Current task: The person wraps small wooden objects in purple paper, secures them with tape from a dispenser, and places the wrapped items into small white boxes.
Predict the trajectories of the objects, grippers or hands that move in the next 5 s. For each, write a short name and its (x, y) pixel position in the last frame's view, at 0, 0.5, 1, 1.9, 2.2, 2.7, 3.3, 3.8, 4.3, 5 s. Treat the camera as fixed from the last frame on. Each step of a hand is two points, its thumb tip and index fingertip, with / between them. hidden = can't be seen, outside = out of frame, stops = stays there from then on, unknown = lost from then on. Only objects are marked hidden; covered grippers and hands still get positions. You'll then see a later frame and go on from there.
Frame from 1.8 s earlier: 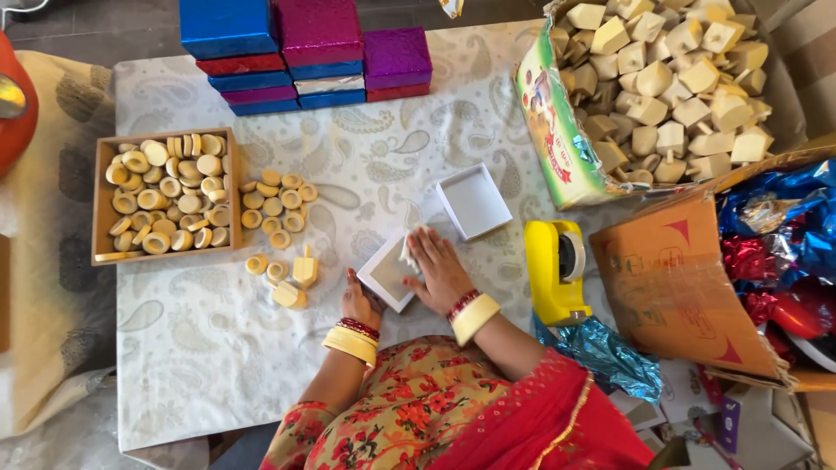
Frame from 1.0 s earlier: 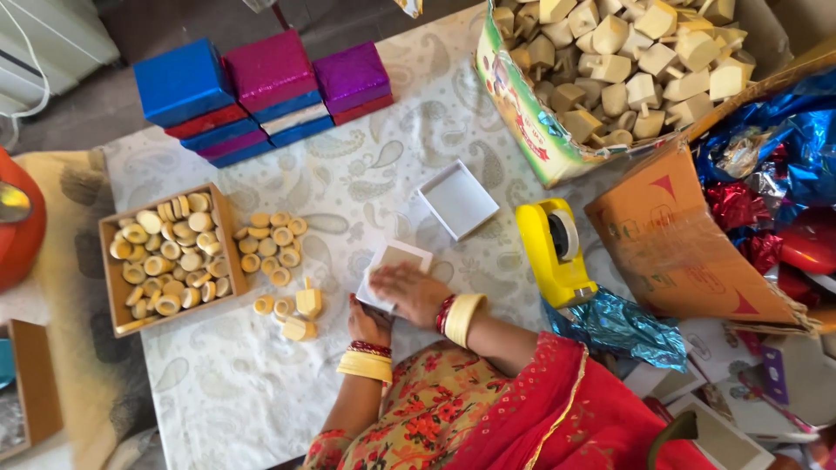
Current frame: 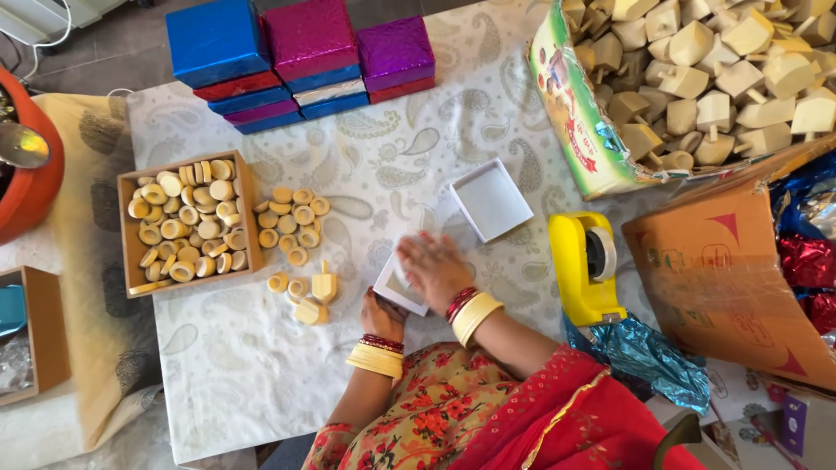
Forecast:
small white box tray: (408, 281) (408, 278) (421, 263) (439, 327) (427, 293) (439, 304) (437, 288) (434, 313) (429, 293) (409, 275)
white wiping cloth: (402, 255) (413, 266) (409, 287) (413, 285) (414, 282) (418, 267) (432, 248) (410, 273) (433, 252) (441, 267)
left hand: (367, 289)/(384, 277) (368, 287)/(383, 276) (410, 292)/(406, 286) (459, 330)/(443, 294) (446, 311)/(436, 281) (458, 338)/(447, 285) (442, 323)/(437, 290) (450, 328)/(443, 292) (441, 323)/(432, 285) (439, 303)/(372, 261)
right hand: (408, 276)/(399, 247) (417, 276)/(409, 248) (422, 282)/(417, 277) (426, 277)/(416, 278) (422, 275)/(417, 269) (428, 260)/(423, 266) (432, 248)/(429, 240) (419, 263)/(415, 260) (437, 241)/(426, 242) (446, 246)/(432, 256)

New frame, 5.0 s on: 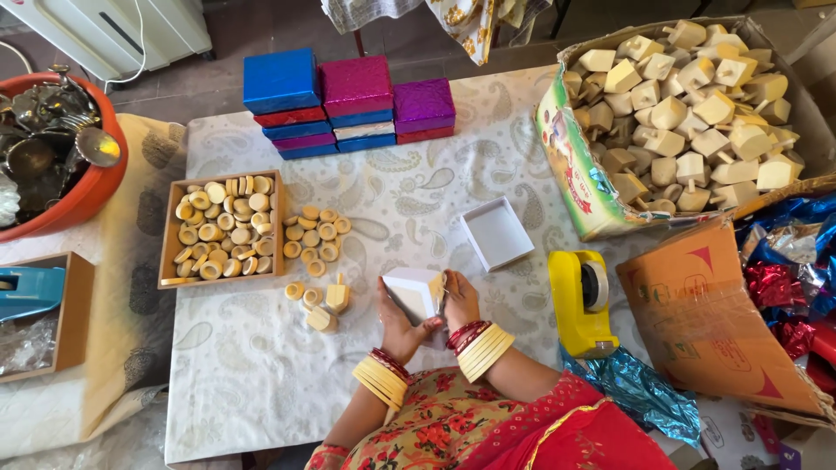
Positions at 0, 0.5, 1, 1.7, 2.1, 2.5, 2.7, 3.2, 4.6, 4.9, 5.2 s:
small white box tray: (413, 295) (405, 307) (422, 318) (429, 305) (434, 308) (394, 265) (389, 265) stops
small white box lid: (496, 234) (496, 234) (496, 234) (496, 234) (496, 234) (496, 234) (491, 231) (426, 298) (434, 312) (444, 310) (441, 310)
white wiping cloth: (443, 290) (413, 300) hidden hidden (438, 357) (466, 284) (482, 258) (425, 330) hidden hidden hidden
left hand: (440, 323)/(380, 279) (365, 297)/(396, 279) (393, 300)/(429, 294) (412, 311)/(411, 265) (421, 318)/(427, 268) (357, 271)/(375, 260) (375, 283)/(359, 274) (393, 289)/(415, 282) (395, 287)/(422, 283) (409, 289)/(431, 281) (409, 287)/(424, 278)
right hand: (448, 270)/(435, 279) (414, 304)/(415, 286) (418, 313)/(408, 304) (422, 332)/(420, 330) (427, 347)/(412, 341) (481, 284)/(469, 275) (486, 277)/(488, 261) (425, 343)/(420, 326) (431, 342)/(414, 342) (440, 297)/(432, 285) (446, 306)/(442, 297)

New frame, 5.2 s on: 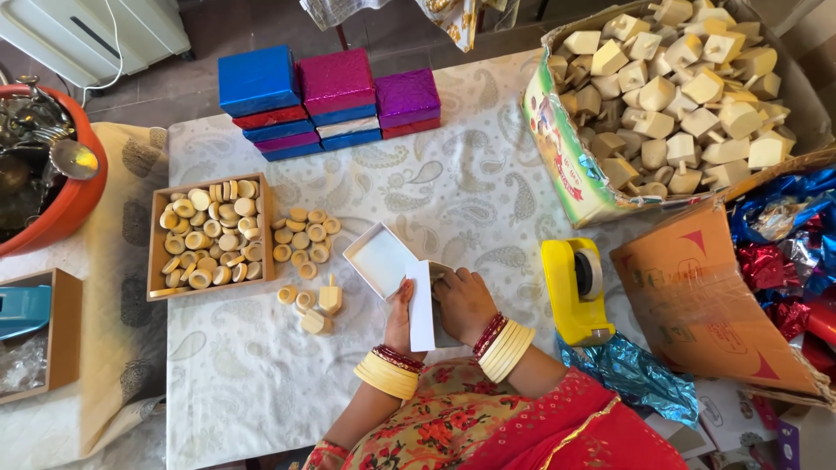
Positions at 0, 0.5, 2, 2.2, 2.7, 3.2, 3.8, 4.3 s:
small white box lid: (435, 305) (423, 308) (422, 284) (407, 261) (444, 289) (448, 300) (462, 286) (452, 297)
white wiping cloth: hidden hidden (430, 257) (414, 302) (453, 254) (443, 271) (432, 288) hidden
left hand: (404, 282)/(419, 272) (399, 285)/(413, 259) (417, 312)/(421, 274) (402, 295)/(400, 264) (449, 331)/(454, 305) (462, 339)/(461, 312) (454, 336)/(472, 315) (412, 282)/(446, 282)
right hand: (442, 300)/(437, 291) (430, 351)/(415, 337) (431, 283)/(424, 242) (430, 315)/(415, 267) (461, 258)/(458, 222) (436, 279)/(422, 270) (478, 264)/(446, 264) (431, 297)/(431, 285)

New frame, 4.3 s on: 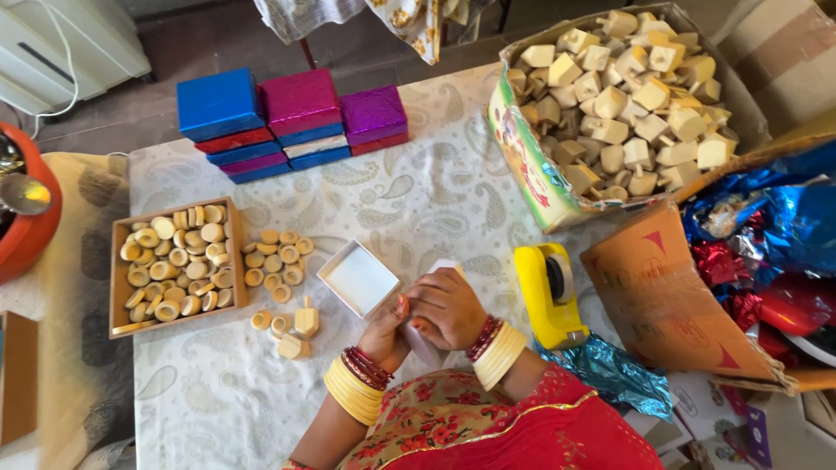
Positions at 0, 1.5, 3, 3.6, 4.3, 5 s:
small white box tray: (358, 278) (358, 278) (358, 278) (358, 278) (383, 277) (431, 224)
small white box lid: (432, 313) (408, 295) (422, 302) (426, 313) (475, 242) (481, 214)
white wiping cloth: hidden (408, 321) hidden hidden (481, 292) (489, 324)
left hand: (393, 300)/(428, 298) (365, 308)/(403, 282) (428, 326)/(412, 279) (396, 332)/(413, 279) (405, 315)/(404, 300) (445, 259)/(456, 252)
right hand: (412, 314)/(411, 303) (421, 321)/(413, 314) (423, 337)/(419, 327) (452, 302)/(458, 288) (482, 266)/(481, 265) (481, 314)/(484, 302)

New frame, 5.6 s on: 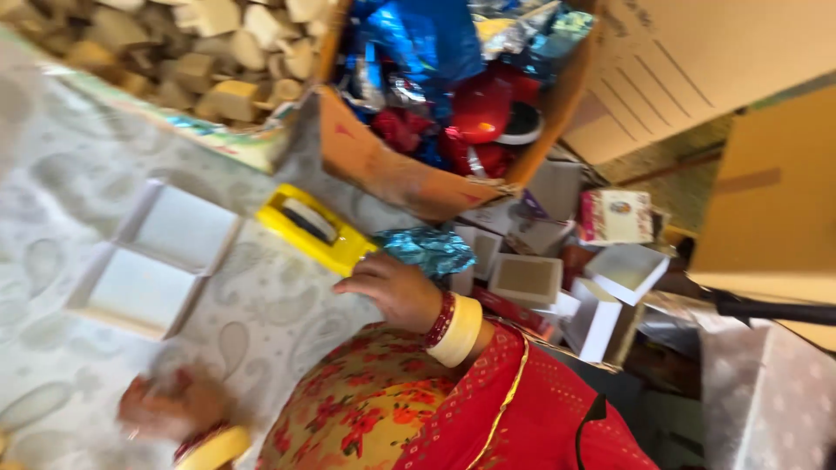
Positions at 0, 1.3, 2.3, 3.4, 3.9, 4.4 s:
white wiping cloth: hidden hidden (297, 308) (138, 409) (135, 408) (110, 440)
yellow patterned box lid with purple side: hidden (532, 169) (228, 433) (187, 453) (174, 452) (185, 453)
left hand: (186, 379)/(148, 384) (193, 388)/(168, 396) (272, 423)/(231, 417) outside/(129, 451) outside/(113, 455) outside/(119, 447)
right hand: (365, 293)/(343, 290) (448, 212)/(453, 201) (296, 290)/(275, 281) (173, 419)/(137, 432) (175, 431)/(126, 441) (153, 459)/outside

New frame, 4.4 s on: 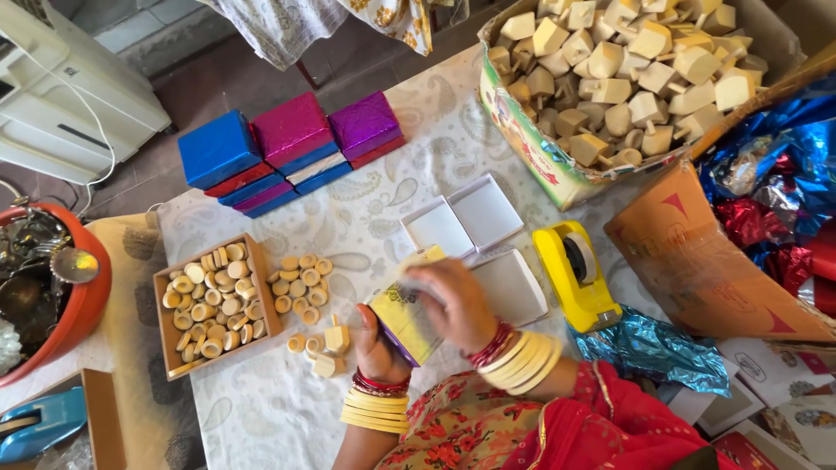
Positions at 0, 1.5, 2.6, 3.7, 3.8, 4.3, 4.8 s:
white wiping cloth: (418, 268) (400, 316) (454, 268) (460, 269) (465, 267) (438, 356) hidden
yellow patterned box lid with purple side: (410, 317) (429, 309) (426, 310) (454, 329) (444, 327) (413, 299) (429, 332)
left hand: (352, 309)/(387, 283) (416, 336)/(415, 307) (424, 343)/(406, 327) (435, 338)/(437, 307) (425, 336)/(425, 305) (362, 313)/(425, 280) (384, 313)/(431, 280)
right hand: (421, 297)/(407, 280) (435, 322)/(412, 323) (461, 288)/(447, 269) (479, 290)/(463, 270) (481, 289)/(463, 275) (468, 339)/(444, 334) (434, 370)/(412, 357)

